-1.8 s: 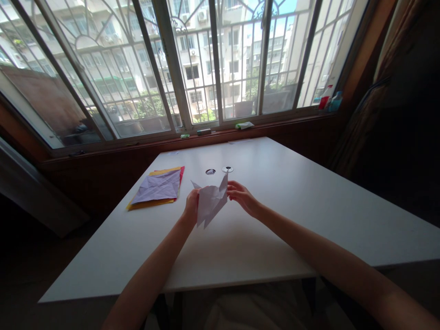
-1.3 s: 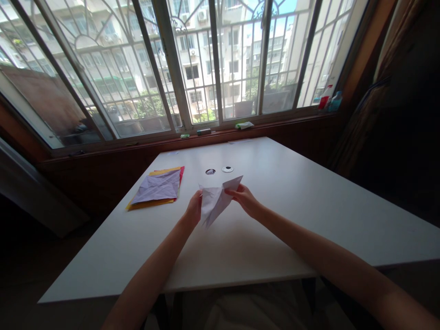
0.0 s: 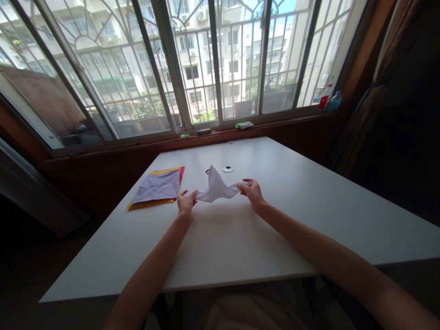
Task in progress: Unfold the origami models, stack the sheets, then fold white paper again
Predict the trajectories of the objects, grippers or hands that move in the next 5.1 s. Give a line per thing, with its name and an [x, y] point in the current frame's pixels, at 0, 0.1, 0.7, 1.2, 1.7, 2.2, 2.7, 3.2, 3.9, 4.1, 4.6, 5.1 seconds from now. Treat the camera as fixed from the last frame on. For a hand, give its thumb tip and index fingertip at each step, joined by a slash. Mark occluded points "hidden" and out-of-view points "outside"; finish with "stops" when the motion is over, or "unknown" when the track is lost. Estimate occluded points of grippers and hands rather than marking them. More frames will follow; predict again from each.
white origami paper sheet: [217, 188] [218, 192] [222, 194] [224, 196] [230, 197] [232, 207] [227, 201] [226, 204] stops
left hand: [198, 191]/[188, 190] [196, 192]/[184, 189] [228, 216]/[229, 202] [225, 219]/[234, 209] [233, 225]/[236, 207] [228, 207]/[222, 217] [219, 205]/[214, 209] [233, 214]/[232, 202] [234, 214]/[237, 214] [235, 215]/[235, 206] [235, 215]/[231, 205] [233, 215]/[229, 207]
right hand: [238, 184]/[243, 181] [237, 186]/[243, 181] [237, 188]/[243, 180] [227, 194]/[229, 180] [242, 178]/[241, 174] [247, 188]/[246, 180] [237, 198]/[238, 199] [235, 200]/[232, 200] [241, 197]/[238, 198] stops

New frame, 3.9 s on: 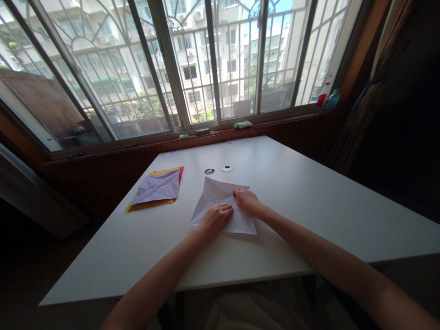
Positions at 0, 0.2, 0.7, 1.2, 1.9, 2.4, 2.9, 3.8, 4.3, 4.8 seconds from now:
white origami paper sheet: [225, 204] [225, 203] [226, 204] [225, 205] [224, 205] [228, 206] [228, 201] [219, 196] [223, 198] [205, 194]
left hand: [231, 213]/[234, 214] [233, 215]/[232, 205] [232, 215]/[228, 205] [231, 215]/[226, 207] [223, 207]/[217, 196] [221, 206]/[214, 196] [221, 205]/[223, 197] [220, 203]/[219, 199] [208, 200]/[204, 194] [215, 202]/[208, 193]
right hand: [238, 197]/[235, 197] [237, 196]/[234, 196] [237, 197]/[234, 196] [237, 197]/[234, 196] [221, 205]/[221, 195] [237, 191]/[243, 181] [220, 203]/[214, 195] [229, 193]/[225, 183] [238, 189]/[242, 180] [229, 189]/[226, 179]

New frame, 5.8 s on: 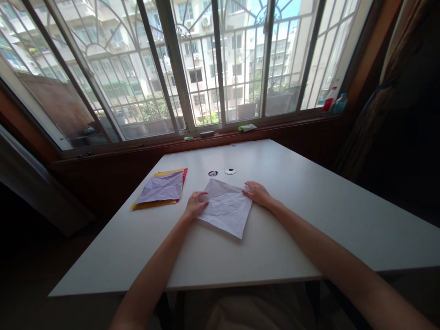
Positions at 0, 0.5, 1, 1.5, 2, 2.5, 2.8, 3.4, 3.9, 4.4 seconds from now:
white origami paper sheet: [225, 206] [163, 175] [155, 185] [161, 185] stops
left hand: [209, 199]/[207, 191] [156, 185]/[150, 182] [160, 191]/[151, 189] [198, 192]/[194, 180] [219, 205]/[216, 194] stops
right hand: [243, 191]/[244, 185] [243, 190]/[244, 186] [240, 192]/[241, 187] [234, 192]/[236, 178] [228, 202]/[228, 190] stops

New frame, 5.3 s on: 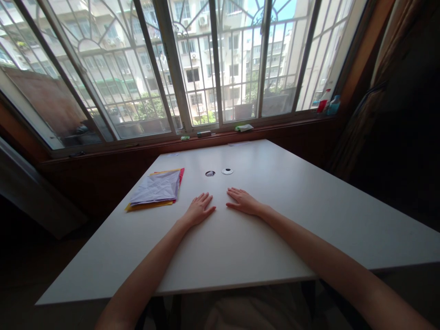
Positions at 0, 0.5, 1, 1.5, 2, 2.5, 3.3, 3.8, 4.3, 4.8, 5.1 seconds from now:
white origami paper sheet: [156, 187] [156, 187] [156, 187] [156, 187] [156, 187] [156, 187] [156, 187] [152, 187] [153, 187] [153, 186] [160, 175]

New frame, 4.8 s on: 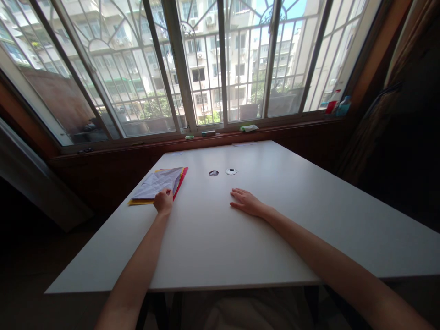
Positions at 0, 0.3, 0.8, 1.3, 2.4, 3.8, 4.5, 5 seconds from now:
white origami paper sheet: [158, 183] [165, 173] [216, 188] [223, 197] [217, 208] [218, 197] [219, 191] [218, 177]
left hand: [171, 191]/[171, 192] [162, 186]/[162, 184] [217, 206]/[218, 209] [213, 208]/[213, 202] [205, 200]/[198, 188] [200, 194]/[199, 188] [198, 189]/[197, 187] [199, 187]/[198, 189]
right hand: [231, 204]/[229, 195] [231, 204]/[229, 195] [244, 184]/[239, 185] [246, 183]/[242, 183] [234, 201]/[232, 188] [236, 191]/[235, 186] [239, 184]/[239, 184] [241, 181]/[243, 181]

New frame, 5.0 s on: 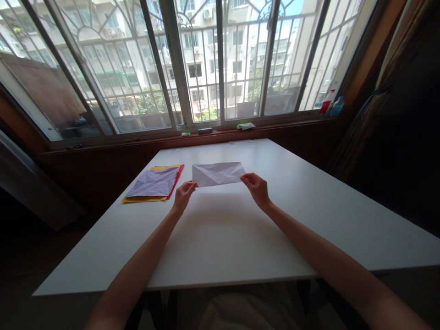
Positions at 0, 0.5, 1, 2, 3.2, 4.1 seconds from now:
white origami paper sheet: [218, 174] [213, 187] [220, 196] stops
left hand: [197, 184]/[196, 186] [196, 185]/[185, 174] [202, 189]/[198, 181] [200, 189]/[196, 183] [201, 191]/[194, 180] [200, 191]/[198, 187]
right hand: [241, 178]/[242, 178] [234, 189]/[237, 173] [237, 182]/[244, 169] [239, 181]/[239, 178] stops

